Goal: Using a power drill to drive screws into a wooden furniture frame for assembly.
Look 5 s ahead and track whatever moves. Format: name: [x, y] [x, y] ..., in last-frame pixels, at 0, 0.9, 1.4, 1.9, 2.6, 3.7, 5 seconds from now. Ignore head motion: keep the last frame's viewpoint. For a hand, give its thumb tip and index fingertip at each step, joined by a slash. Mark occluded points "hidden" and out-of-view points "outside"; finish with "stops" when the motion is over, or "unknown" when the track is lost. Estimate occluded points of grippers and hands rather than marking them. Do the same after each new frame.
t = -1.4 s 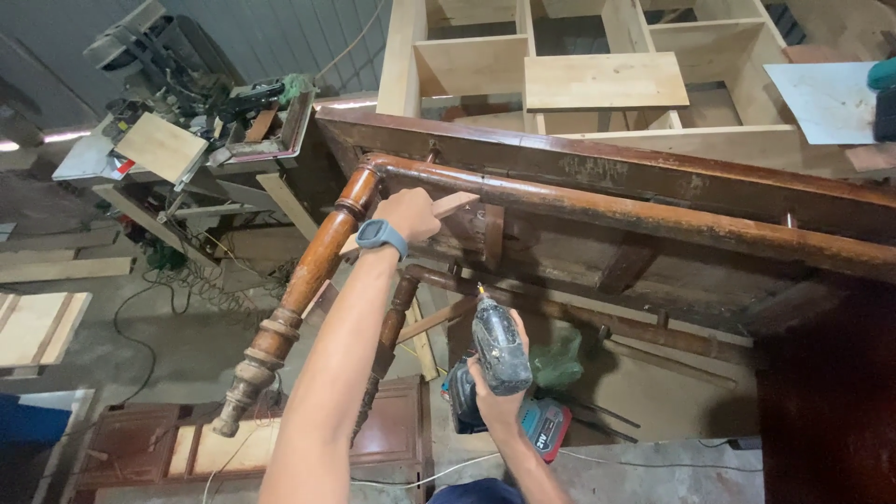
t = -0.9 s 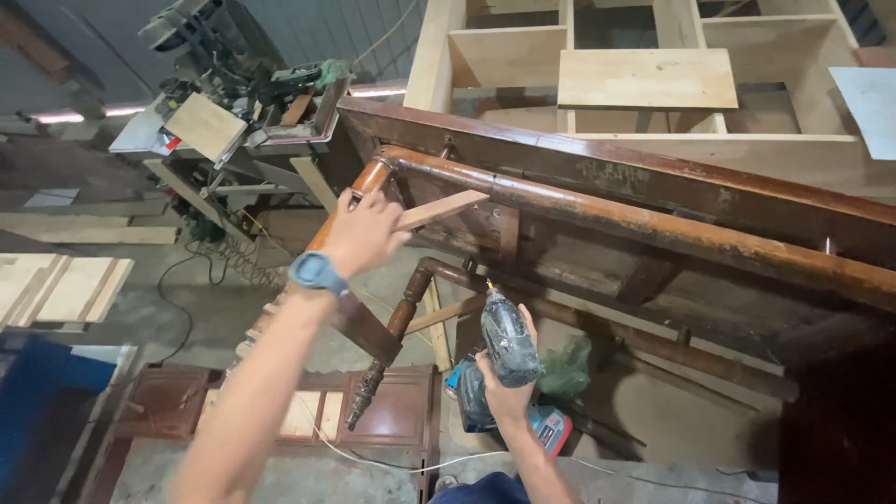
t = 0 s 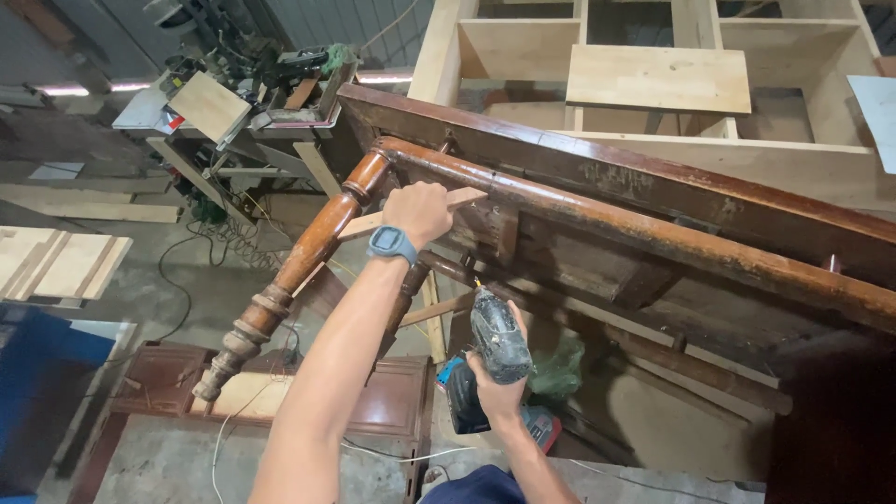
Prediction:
grey cordless drill: [494, 347] [502, 306] [483, 286] [483, 285] [473, 287] [467, 290] [503, 382]
left hand: [442, 208]/[436, 210] [442, 225]/[467, 161] [446, 223]/[481, 178] [450, 222]/[484, 177] [449, 216]/[479, 178] [448, 216]/[478, 177] [502, 270]/[490, 273]
right hand: [471, 351]/[505, 322] [463, 306]/[505, 270] [452, 281]/[459, 274] [454, 277]/[483, 268] [442, 278]/[452, 268] [435, 284]/[447, 268] [460, 378]/[482, 352]

